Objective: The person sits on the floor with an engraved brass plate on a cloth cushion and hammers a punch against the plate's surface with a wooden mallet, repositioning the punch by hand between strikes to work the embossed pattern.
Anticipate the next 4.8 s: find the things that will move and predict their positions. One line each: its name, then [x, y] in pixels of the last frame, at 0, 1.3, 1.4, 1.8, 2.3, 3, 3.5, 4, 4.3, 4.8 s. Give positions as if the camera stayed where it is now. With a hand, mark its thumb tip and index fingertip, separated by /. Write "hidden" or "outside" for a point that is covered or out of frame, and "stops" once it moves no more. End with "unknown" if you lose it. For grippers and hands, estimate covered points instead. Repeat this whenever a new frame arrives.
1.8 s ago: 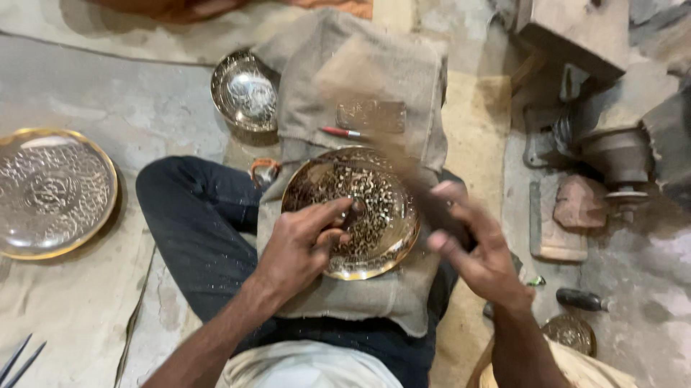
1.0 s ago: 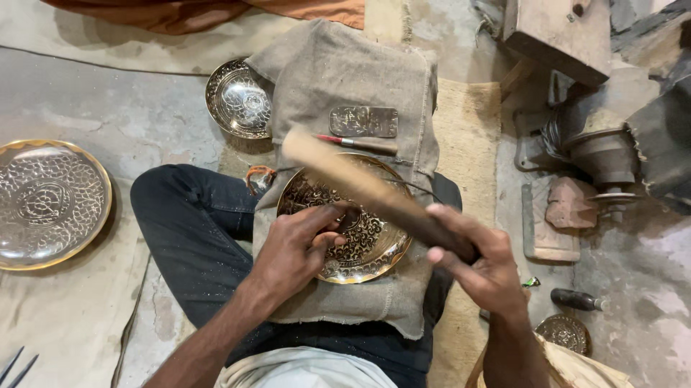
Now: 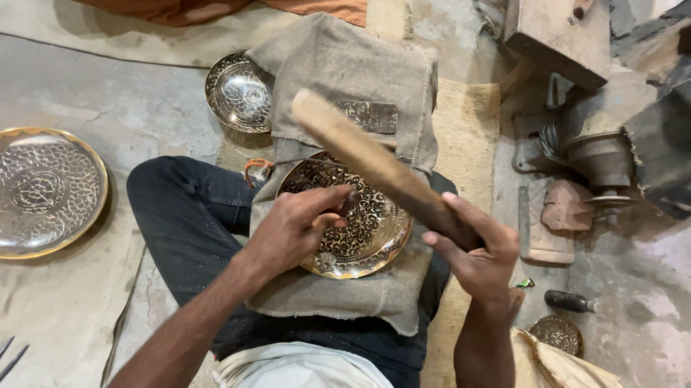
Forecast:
wooden stick mallet: [389, 175] [430, 159] [394, 181] [404, 175] [388, 192] [396, 202] [399, 145] [391, 146] [369, 171] [368, 142]
small metal punch: [348, 203] [361, 198] [358, 198] [359, 198] [353, 204] [334, 195] [321, 188] [332, 201] stops
left hand: [327, 213]/[357, 185] [333, 211]/[362, 183] [330, 212]/[360, 187] [332, 212]/[363, 186] [332, 212]/[356, 198] [328, 215]/[359, 197] [326, 211]/[329, 174] [337, 223]/[337, 188] [326, 220]/[336, 189] [328, 216]/[340, 184]
right hand: [424, 237]/[448, 198] [444, 237]/[462, 196] [431, 246]/[442, 207] [435, 250]/[445, 208] [428, 255]/[431, 215] [432, 263]/[442, 220] [403, 224]/[423, 199] [415, 218]/[440, 172] [413, 239]/[423, 188] [419, 220]/[426, 163]

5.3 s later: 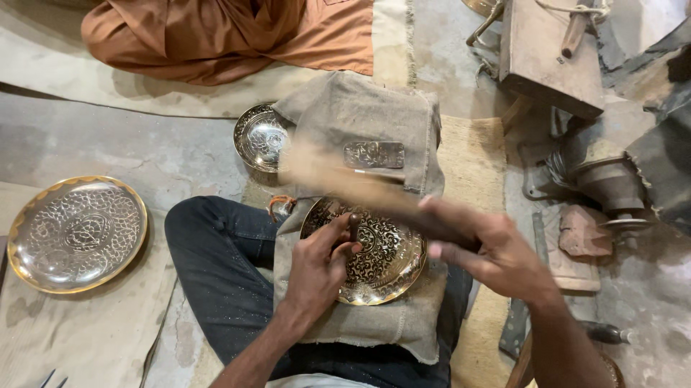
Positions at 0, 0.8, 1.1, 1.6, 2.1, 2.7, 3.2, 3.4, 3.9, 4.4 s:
wooden stick mallet: [380, 200] [390, 208] [396, 177] [395, 175] [400, 173] [438, 150] [400, 184] [387, 206] [380, 229] [392, 217]
small metal punch: [353, 227] [355, 229] [357, 226] [358, 228] [361, 228] [360, 230] [360, 230] [361, 232] [355, 244] [360, 242]
left hand: [345, 243]/[358, 218] [349, 246]/[359, 215] [346, 247]/[358, 218] [346, 248]/[357, 218] [346, 246]/[361, 218] [345, 248]/[361, 218] [344, 248]/[360, 217] [347, 251]/[362, 218] [337, 253]/[358, 236] [348, 256]/[361, 228]
right hand: [438, 255]/[428, 210] [441, 255]/[437, 208] [452, 246]/[451, 194] [447, 243]/[450, 191] [450, 238]/[450, 195] [457, 228]/[480, 179] [449, 254]/[454, 211] [434, 267]/[435, 221] [438, 284]/[434, 234] [428, 280]/[442, 234]

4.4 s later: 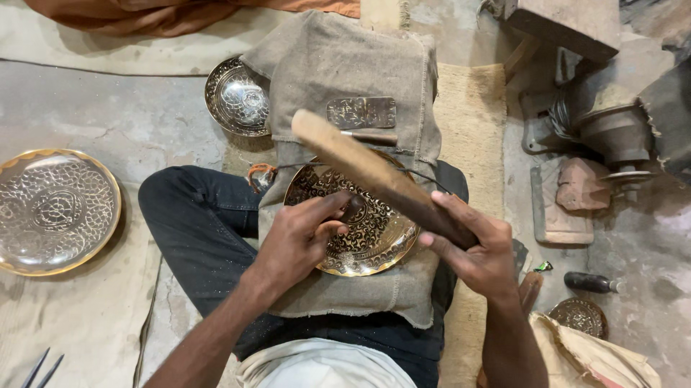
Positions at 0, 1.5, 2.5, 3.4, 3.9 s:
wooden stick mallet: [384, 180] [438, 136] [388, 202] [402, 183] [402, 189]
right hand: [422, 244]/[438, 197] [451, 223]/[470, 175] [432, 262]/[436, 218] [438, 254]/[451, 209] [437, 257]/[448, 209]

